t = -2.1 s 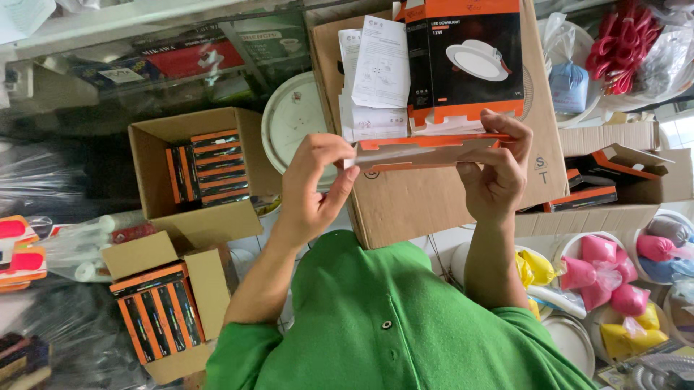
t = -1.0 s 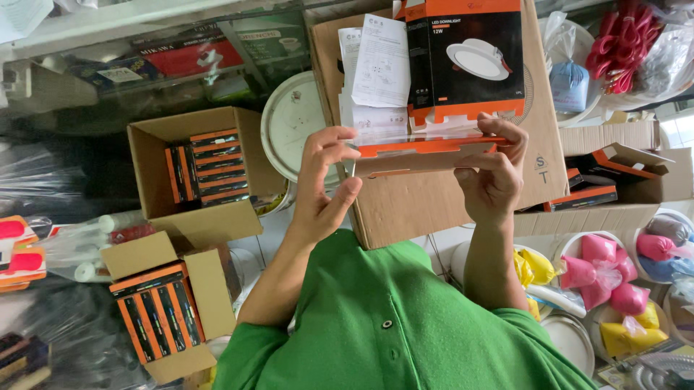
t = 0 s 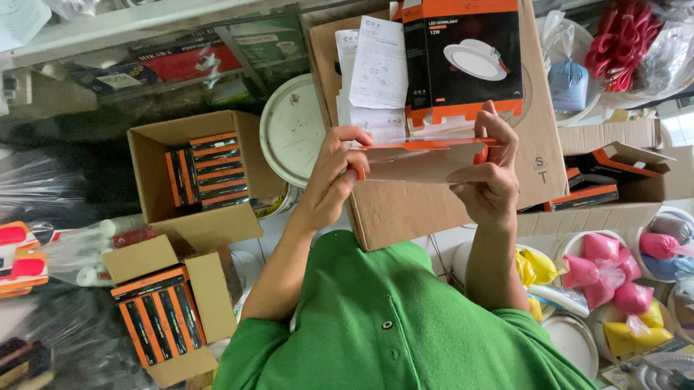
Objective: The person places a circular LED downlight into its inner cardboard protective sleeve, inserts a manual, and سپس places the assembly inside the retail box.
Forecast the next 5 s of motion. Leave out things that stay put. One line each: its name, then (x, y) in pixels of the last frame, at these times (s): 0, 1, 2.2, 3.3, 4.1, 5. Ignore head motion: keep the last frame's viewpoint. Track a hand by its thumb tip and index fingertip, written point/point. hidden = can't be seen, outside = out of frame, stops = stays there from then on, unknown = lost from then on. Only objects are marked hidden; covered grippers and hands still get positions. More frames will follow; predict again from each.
orange and black downlight retail box: (423, 160) (422, 159) (418, 164) (417, 150) (331, 118) (415, 174)
left hand: (354, 174)/(365, 164) (349, 195)/(351, 190) (352, 173)/(374, 166) (357, 159)/(368, 146) (261, 163)/(248, 131) (364, 180)/(357, 154)
right hand: (441, 180)/(452, 177) (463, 160)/(463, 151) (447, 188)/(449, 177) (464, 151)/(463, 137) (462, 134)/(470, 112) (469, 177)/(472, 148)

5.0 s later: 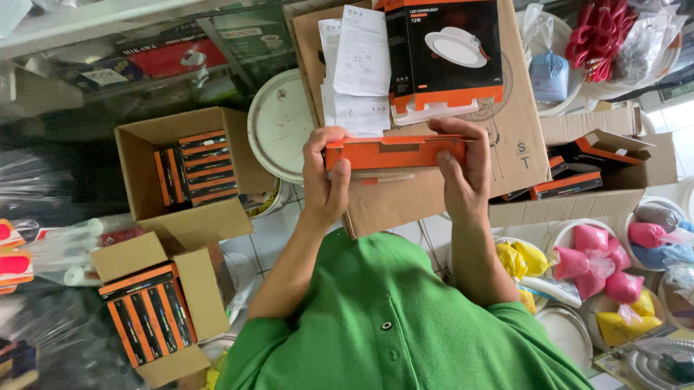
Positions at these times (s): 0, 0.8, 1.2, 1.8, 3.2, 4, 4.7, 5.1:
left hand: (344, 159)/(338, 135) (338, 162)/(348, 156) (349, 162)/(353, 143) (337, 170)/(342, 151) (331, 165)/(345, 142) (355, 173)/(358, 152) (363, 175)/(366, 155) (355, 167)/(357, 146)
right hand: (448, 157)/(450, 127) (447, 153)/(443, 149) (456, 154)/(454, 123) (460, 168)/(450, 121) (445, 158)/(445, 117) (455, 163)/(451, 126) (453, 162)/(452, 138) (421, 158)/(429, 137)

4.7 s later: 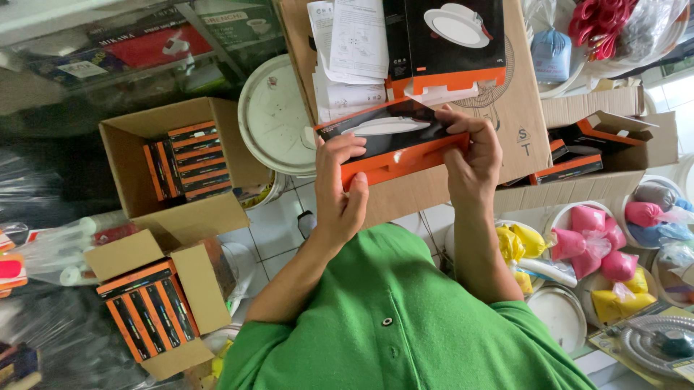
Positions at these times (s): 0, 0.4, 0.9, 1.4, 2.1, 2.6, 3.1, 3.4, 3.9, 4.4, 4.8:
orange and black downlight retail box: (395, 144) (388, 143) (385, 143) (385, 132) (392, 129) (384, 132) (391, 107) (415, 115) (403, 154) (394, 160) (334, 136)
left hand: (359, 173)/(361, 152) (350, 165)/(352, 144) (350, 167)/(352, 142) (336, 145)/(332, 111) (366, 168)/(331, 125) (343, 169)/(299, 130) (292, 131)/(301, 112) (323, 139)/(286, 106) (371, 156)/(353, 125) (357, 189)/(335, 152) (287, 171)/(255, 146)
right hand: (453, 154)/(451, 130) (419, 154)/(428, 131) (417, 149)/(426, 133) (427, 151)/(447, 101) (436, 135)/(463, 126) (428, 144)/(490, 95) (432, 155)/(429, 128) (458, 147)/(470, 118) (434, 159)/(448, 139) (451, 125)/(456, 117) (462, 117)/(452, 81)

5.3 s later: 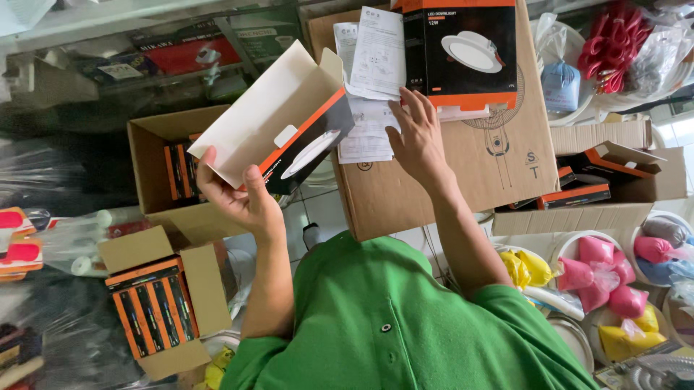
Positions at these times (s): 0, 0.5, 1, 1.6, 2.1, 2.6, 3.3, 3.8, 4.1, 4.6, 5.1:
orange and black downlight retail box: (278, 125) (287, 127) (301, 125) (360, 133) (344, 140) (346, 144) (384, 147) (382, 150) (379, 150) (373, 152) (303, 160)
white paper manual sheet: (378, 52) (379, 45) (418, 37) (563, 95) (454, 95) (429, 143) (391, 163) hidden hidden hidden hidden
left hand: (249, 170)/(210, 152) (261, 170)/(221, 152) (277, 176)/(232, 153) (338, 175)/(298, 147) (342, 169)/(303, 144) (350, 173)/(311, 144) (364, 183)/(335, 157) (351, 176)/(323, 145) (353, 174)/(320, 138) (366, 190)/(366, 166) (302, 201)/(300, 188)
right hand: (390, 129)/(392, 102) (367, 126)/(378, 91) (445, 106)/(440, 71) (527, 138)/(538, 143) (501, 144)/(510, 124) (487, 158)/(493, 150) (437, 152)/(433, 148) (394, 173)/(387, 158) (392, 177)/(390, 162) (393, 178)/(385, 167) (330, 182)/(314, 181)

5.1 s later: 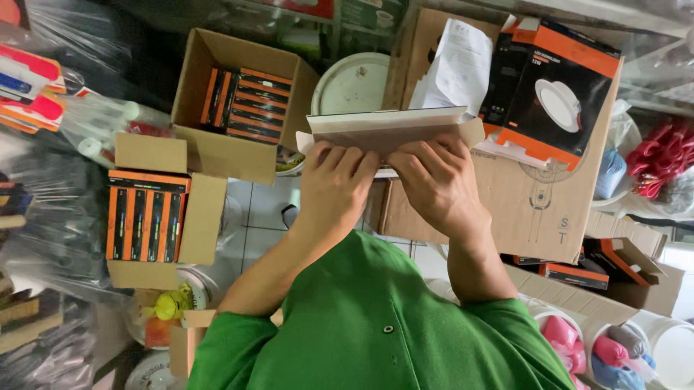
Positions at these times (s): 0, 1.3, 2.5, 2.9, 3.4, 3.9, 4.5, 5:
orange and black downlight retail box: (388, 134) (185, 121) (195, 119) (150, 121) (102, 220) (149, 377) outside outside
left hand: (367, 172)/(372, 159) (173, 150)/(170, 136) (193, 145)/(193, 140) (165, 152)/(165, 145) (135, 235)/(130, 232) (172, 376)/(163, 377) outside outside
right hand: (402, 165)/(394, 157) (207, 133)/(204, 133) (208, 128)/(210, 130) (167, 125)/(160, 121) (122, 208)/(108, 214) (135, 376)/outside (188, 386)/outside (262, 319)/(260, 316)

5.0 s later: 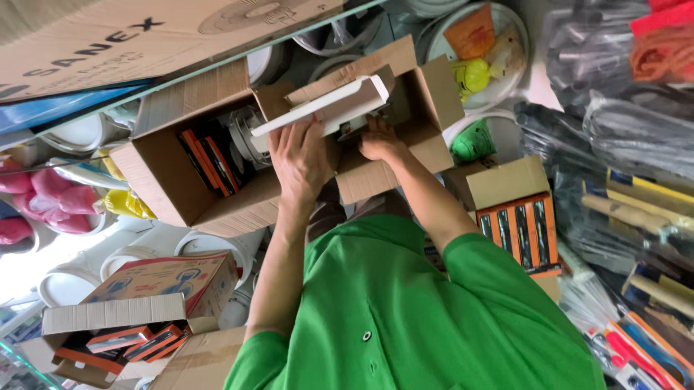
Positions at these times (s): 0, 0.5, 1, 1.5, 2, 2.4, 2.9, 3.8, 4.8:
orange and black downlight retail box: (323, 108) (324, 123) (312, 121) (361, 140) (443, 184) (547, 295) outside outside outside
round white LED downlight: hidden hidden (361, 132) (421, 197) (465, 293) outside outside outside outside
left hand: (318, 131)/(319, 126) (321, 138)/(322, 134) (313, 146)/(313, 142) (349, 164)/(353, 162) (419, 201)/(425, 201) (513, 298)/(522, 300) outside outside outside
right hand: (363, 146)/(366, 138) (355, 113)/(353, 105) (384, 155)/(381, 149) (430, 224)/(429, 232) (482, 327)/(481, 341) outside outside outside outside

